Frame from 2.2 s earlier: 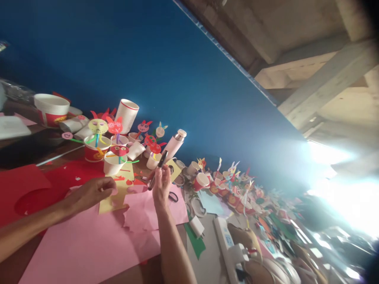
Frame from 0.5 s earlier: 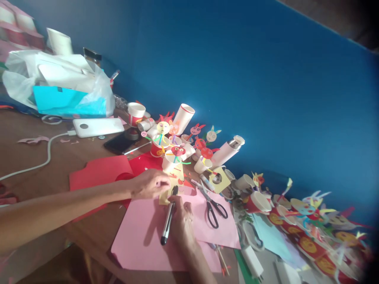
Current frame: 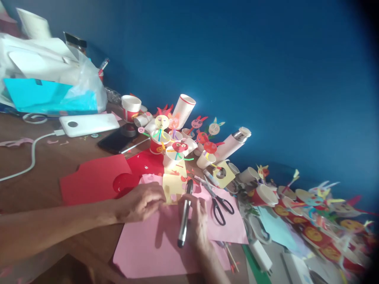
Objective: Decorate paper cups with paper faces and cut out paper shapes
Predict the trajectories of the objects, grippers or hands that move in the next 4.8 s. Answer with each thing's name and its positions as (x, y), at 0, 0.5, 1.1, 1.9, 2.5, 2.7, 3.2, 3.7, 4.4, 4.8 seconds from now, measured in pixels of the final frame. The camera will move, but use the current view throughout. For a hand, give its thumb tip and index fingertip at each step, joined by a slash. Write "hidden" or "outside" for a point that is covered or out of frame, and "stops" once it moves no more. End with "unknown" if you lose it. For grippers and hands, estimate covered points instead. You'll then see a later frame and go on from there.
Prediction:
black and silver marker pen: (185, 214) (188, 220) (191, 219) (202, 202) (202, 213) (197, 217) (199, 221) (195, 220) (194, 221) (192, 221)
black marker cap: (189, 189) (162, 208) (167, 216) (148, 170) stops
left hand: (162, 202)/(165, 207) (170, 219)/(178, 211) (167, 225)/(167, 220) (145, 173)/(152, 172) (160, 234)/(167, 220) (160, 234)/(168, 221) (160, 228)/(160, 222) (161, 228)/(160, 221) (162, 227)/(160, 221) (163, 223)/(160, 221)
right hand: (183, 207)/(180, 199) (178, 220)/(172, 210) (181, 215)/(173, 216) (197, 199)/(196, 197) (191, 204)/(191, 208) (184, 209)/(185, 216) (185, 207)/(187, 205) (176, 210)/(179, 219) (172, 213)/(175, 218) (173, 211)/(176, 217)

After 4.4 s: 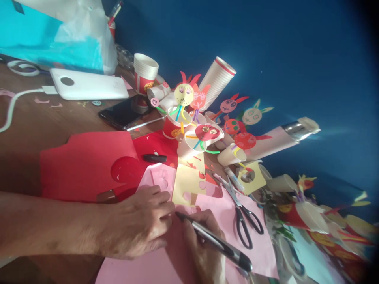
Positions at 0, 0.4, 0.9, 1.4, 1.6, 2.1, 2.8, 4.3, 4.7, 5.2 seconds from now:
black and silver marker pen: (213, 241) (212, 241) (212, 242) (213, 243) (213, 244) (212, 242) (216, 240) (219, 234) (216, 233) (216, 231)
right hand: (183, 220)/(187, 227) (185, 219)/(188, 228) (184, 218)/(188, 228) (185, 221)/(188, 230) (186, 221)/(189, 230) (191, 217)/(195, 213) (185, 219)/(185, 226) (193, 217)/(193, 220) (188, 219)/(188, 220) (189, 218)/(190, 221)

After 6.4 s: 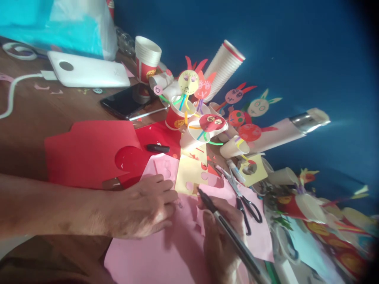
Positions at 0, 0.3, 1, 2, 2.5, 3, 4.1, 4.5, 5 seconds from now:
black and silver marker pen: (231, 234) (243, 254) (209, 217) (197, 233) (186, 253) (224, 247) (213, 235) (213, 235) (215, 231)
small pink paper face cutout: (179, 205) (179, 205) (179, 205) (179, 205) (177, 211) (176, 212) hidden hidden hidden
left hand: (174, 221)/(167, 216) (172, 213)/(167, 212) (176, 192)/(181, 197) (171, 197)/(169, 204) (161, 205)/(163, 216) (162, 225)/(154, 228) (165, 230)/(154, 227) (166, 228)/(155, 227) (166, 229)/(156, 229)
right hand: (207, 210)/(211, 204) (220, 221)/(228, 214) (207, 200)/(202, 192) (198, 208)/(191, 204) (185, 229)/(174, 221) (203, 226)/(192, 214) (186, 216)/(187, 228) stops

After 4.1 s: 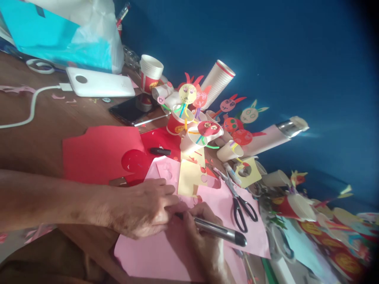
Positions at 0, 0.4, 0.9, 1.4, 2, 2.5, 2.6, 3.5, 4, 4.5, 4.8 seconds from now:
black and silver marker pen: (211, 228) (212, 229) (214, 226) (214, 225) (224, 227) (213, 228) (212, 228) (214, 228) (214, 229) (230, 233) (240, 238)
left hand: (168, 224)/(158, 223) (169, 223)/(159, 223) (169, 224)/(160, 225) (169, 226)/(161, 225) (170, 225)/(163, 225) (171, 224)/(161, 223) (170, 223)/(160, 224) (164, 221)/(157, 222) (166, 221)/(160, 223) (169, 214)/(166, 221) (174, 184)/(174, 190)
right hand: (187, 212)/(188, 223) (186, 213)/(188, 223) (188, 212)/(190, 223) (190, 212)/(193, 224) (196, 211)/(200, 224) (188, 216)/(189, 225) (187, 216)/(188, 224) (186, 215)/(189, 227) (188, 215)/(192, 226) (208, 205)/(211, 203) (219, 205)/(223, 202)

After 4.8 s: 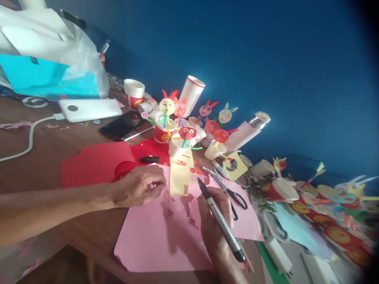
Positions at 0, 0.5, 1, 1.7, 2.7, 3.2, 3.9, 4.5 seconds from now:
black and silver marker pen: (220, 219) (206, 207) (199, 207) (196, 208) (198, 208) (210, 220) (202, 217) (198, 217)
left hand: (163, 185)/(163, 191) (166, 196)/(171, 202) (165, 199)/(168, 204) (165, 201)/(159, 205) (166, 200)/(159, 205) (165, 198)/(164, 204) (167, 209)/(167, 214) (165, 208)/(166, 213)
right hand: (202, 196)/(205, 193) (189, 196)/(190, 197) (180, 203)/(181, 205) (178, 204)/(178, 205) (181, 203)/(182, 207) (195, 198)/(198, 192) (181, 212)/(182, 215) (176, 213)/(178, 217)

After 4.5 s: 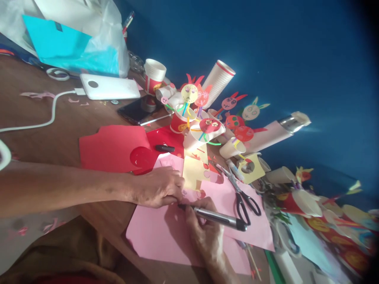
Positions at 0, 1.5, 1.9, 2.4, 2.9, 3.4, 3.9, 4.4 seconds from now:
black and silver marker pen: (213, 216) (238, 222) (216, 203) (204, 186) stops
small pink paper face cutout: (181, 205) (181, 205) (181, 205) (181, 205) (181, 205) (180, 206) (189, 203) (202, 192)
left hand: (177, 200)/(177, 205) (178, 197)/(178, 206) (182, 174)/(183, 179) (180, 164)/(180, 168) (179, 164)/(178, 170) (180, 167)/(179, 173) (181, 168)/(180, 174) (206, 188)/(203, 192)
right hand: (188, 207)/(190, 212) (210, 202)/(212, 203) (220, 192)/(212, 181) (226, 190)/(217, 182) (188, 204)/(182, 198) (184, 206)/(181, 200) (192, 204)/(191, 208) (206, 192)/(206, 200)

